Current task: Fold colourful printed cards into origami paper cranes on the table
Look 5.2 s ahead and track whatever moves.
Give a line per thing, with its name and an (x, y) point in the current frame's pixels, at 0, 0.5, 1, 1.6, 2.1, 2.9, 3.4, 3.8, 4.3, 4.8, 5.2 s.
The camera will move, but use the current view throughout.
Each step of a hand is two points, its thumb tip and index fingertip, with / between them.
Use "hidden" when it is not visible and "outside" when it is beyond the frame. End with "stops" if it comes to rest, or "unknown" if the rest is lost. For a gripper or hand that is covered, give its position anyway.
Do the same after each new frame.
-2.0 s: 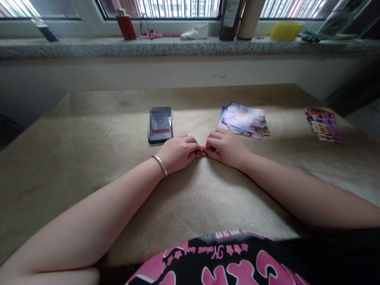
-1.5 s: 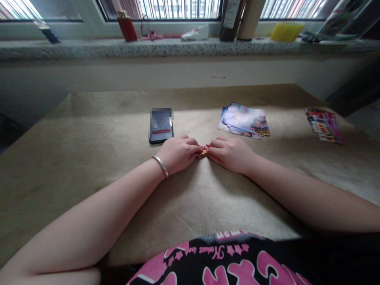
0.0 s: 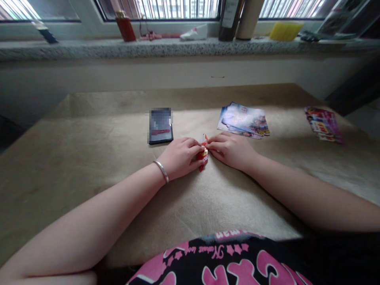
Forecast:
left hand: (204, 161)/(204, 152) (205, 164)/(204, 150) (201, 157)/(205, 152) (202, 156)/(202, 152) (200, 159)/(203, 152) (202, 158)/(204, 154) (202, 159)/(202, 154) (203, 157)/(199, 156) (200, 154)/(197, 153) (202, 152)/(199, 152) (201, 151)/(198, 150)

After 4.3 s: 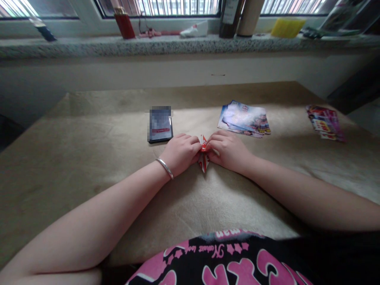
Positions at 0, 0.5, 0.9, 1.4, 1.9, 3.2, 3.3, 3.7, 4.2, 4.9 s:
right hand: (209, 152)/(207, 153) (209, 152)/(209, 152) (209, 150)/(211, 152) (207, 147)/(211, 150) (205, 144)/(207, 147) (207, 151)/(204, 152) (207, 151)/(204, 152) (208, 151)/(206, 152) (211, 153)/(209, 155) (207, 154)/(209, 150)

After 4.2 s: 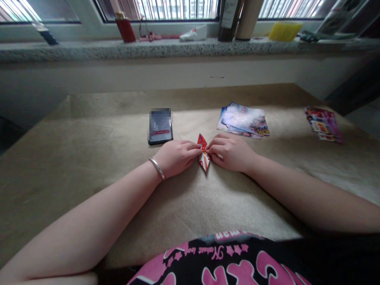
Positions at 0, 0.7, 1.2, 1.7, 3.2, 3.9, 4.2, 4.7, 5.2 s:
left hand: (195, 156)/(203, 154) (198, 152)/(202, 150) (197, 150)/(199, 146) (199, 154)/(200, 149) (199, 151)/(200, 151) (196, 157)/(200, 159) (192, 151)/(198, 154) stops
right hand: (209, 154)/(208, 156) (206, 156)/(208, 151) (204, 163)/(202, 149) (207, 157)/(205, 150) (207, 151)/(207, 152) (209, 157)/(207, 158) (210, 152)/(204, 155) (207, 154)/(204, 153) (207, 156)/(204, 154)

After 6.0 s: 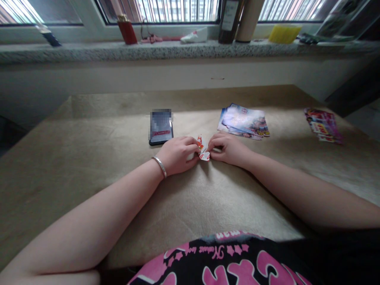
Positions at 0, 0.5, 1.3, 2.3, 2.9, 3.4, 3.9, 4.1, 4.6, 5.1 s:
left hand: (199, 157)/(199, 154) (199, 153)/(197, 152) (200, 150)/(198, 152) (197, 149)/(197, 149) (195, 151)/(199, 152) (196, 151)/(199, 152) (194, 153)/(202, 153) (193, 154)/(202, 153) (191, 155)/(202, 154) (189, 156)/(200, 156)
right hand: (209, 153)/(208, 155) (209, 152)/(208, 153) (209, 150)/(207, 151) (206, 148)/(207, 145) (206, 147)/(208, 146) (207, 149)/(207, 149) (206, 153)/(205, 153) stops

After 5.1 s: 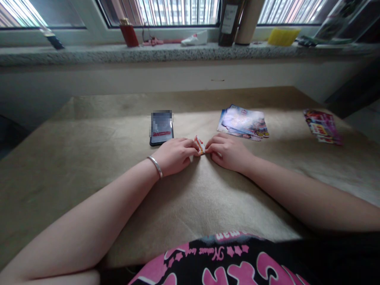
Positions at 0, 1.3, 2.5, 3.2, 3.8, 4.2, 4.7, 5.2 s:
left hand: (189, 156)/(200, 156) (195, 153)/(196, 151) (195, 147)/(197, 146) (197, 151)/(197, 150) (193, 151)/(191, 152) (190, 151)/(189, 152) (194, 151)/(196, 147) (197, 157)/(201, 151)
right hand: (212, 153)/(207, 155) (203, 155)/(205, 152) (205, 148)/(203, 143) (203, 151)/(206, 151) (207, 149)/(209, 152) (207, 149)/(209, 151) (206, 149)/(206, 149) (205, 145)/(204, 146)

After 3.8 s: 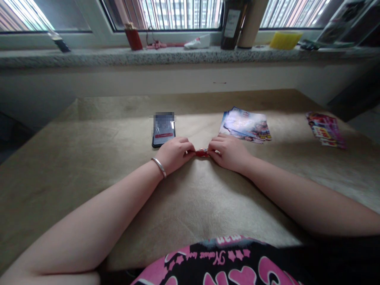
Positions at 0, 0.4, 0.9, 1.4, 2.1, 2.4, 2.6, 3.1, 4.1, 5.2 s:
red and white folded origami paper: (201, 154) (201, 154) (201, 152) (199, 155) (199, 152) (201, 153) (202, 153) (202, 153) (198, 149) (199, 144)
left hand: (195, 153)/(192, 154) (192, 153)/(191, 154) (196, 154)/(198, 150) (199, 160)/(203, 154) (197, 154)/(201, 152) (199, 155)/(202, 152) (199, 156)/(201, 153) (198, 157)/(201, 154) (201, 152)/(199, 153) (199, 151)/(198, 152)
right hand: (209, 152)/(211, 155) (209, 152)/(211, 154) (208, 152)/(208, 152) (207, 148)/(206, 149) (207, 152)/(206, 152) (207, 152)/(207, 153) (206, 152)/(207, 154) (205, 156)/(207, 155) (206, 155)/(206, 156) (202, 151)/(204, 153)

